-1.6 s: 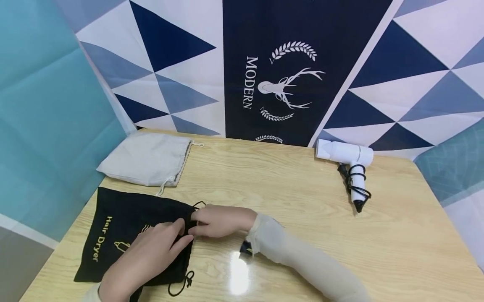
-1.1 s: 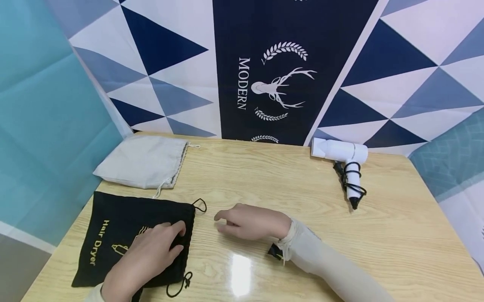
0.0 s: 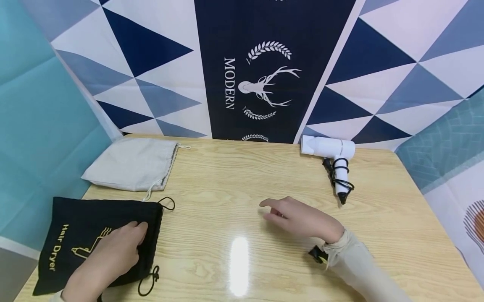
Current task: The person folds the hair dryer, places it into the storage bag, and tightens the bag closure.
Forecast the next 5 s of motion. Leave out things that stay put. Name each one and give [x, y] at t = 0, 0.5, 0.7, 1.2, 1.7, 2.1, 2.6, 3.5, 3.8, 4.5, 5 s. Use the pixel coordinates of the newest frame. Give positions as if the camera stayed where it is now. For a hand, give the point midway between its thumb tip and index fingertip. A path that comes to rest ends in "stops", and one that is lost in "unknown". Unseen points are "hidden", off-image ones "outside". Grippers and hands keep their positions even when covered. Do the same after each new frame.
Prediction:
white folding hair dryer: [335, 155] [335, 155] [335, 155] [335, 155] [335, 155] [335, 155] [335, 156] [320, 145] [309, 144] [288, 154] [275, 164]
left hand: [151, 246] [199, 222] [210, 217] [233, 213] [264, 202] [283, 194] [282, 187] [269, 173] [264, 165] [256, 153] [257, 153]
right hand: [269, 210] [292, 189] [303, 181] [329, 165] [347, 166] [349, 174] [350, 175] [343, 161] [337, 159] [323, 167] [317, 176]

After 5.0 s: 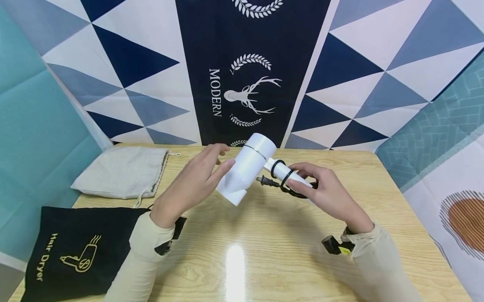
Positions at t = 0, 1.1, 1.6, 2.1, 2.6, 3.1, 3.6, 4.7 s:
white folding hair dryer: [259, 167] [257, 168] [257, 166] [258, 165] [261, 168] [260, 171] [262, 173] [265, 178]
left hand: [239, 156] [251, 152] [248, 148] [246, 148] [252, 151] [251, 151] [253, 154] [256, 159]

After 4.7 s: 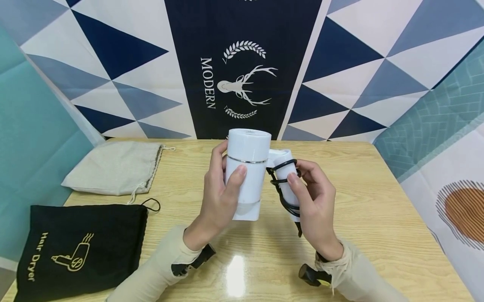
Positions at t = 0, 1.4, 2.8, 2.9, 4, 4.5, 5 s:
white folding hair dryer: [259, 174] [252, 173] [250, 162] [248, 164] [237, 179] [232, 182] [229, 184]
left hand: [250, 154] [242, 152] [240, 150] [238, 156] [183, 174] [159, 169] [156, 169]
right hand: [298, 171] [283, 168] [279, 170] [277, 171] [266, 180] [259, 182] [256, 183]

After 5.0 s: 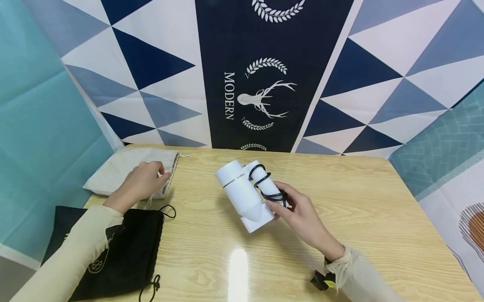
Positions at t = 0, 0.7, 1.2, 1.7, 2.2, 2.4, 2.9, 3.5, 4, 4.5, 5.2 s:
white folding hair dryer: [249, 194] [245, 196] [240, 197] [233, 196] [218, 188] [207, 185] [190, 182] [178, 183] [173, 181] [166, 185] [160, 188]
left hand: [175, 175] [173, 188] [167, 177] [158, 169] [153, 170] [154, 171] [154, 171] [159, 171] [162, 172] [164, 171] [165, 180]
right hand: [276, 194] [271, 196] [266, 196] [256, 192] [239, 183] [230, 180] [211, 177] [196, 178] [186, 174] [174, 174] [170, 171]

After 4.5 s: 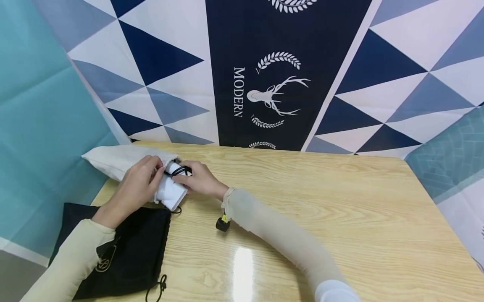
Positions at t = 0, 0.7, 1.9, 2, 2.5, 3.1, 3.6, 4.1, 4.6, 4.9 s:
light grey drawstring bag: [134, 165] [134, 171] [128, 180] [127, 180] [128, 180] [136, 174] stops
left hand: [170, 171] [172, 180] [175, 188] [174, 191] [179, 197] [180, 198] [183, 203] [179, 202] [174, 191] [168, 199]
right hand: [181, 173] [176, 170] [164, 173] [163, 172] [173, 167] [204, 175] [196, 160] [191, 161] [198, 162] [196, 150]

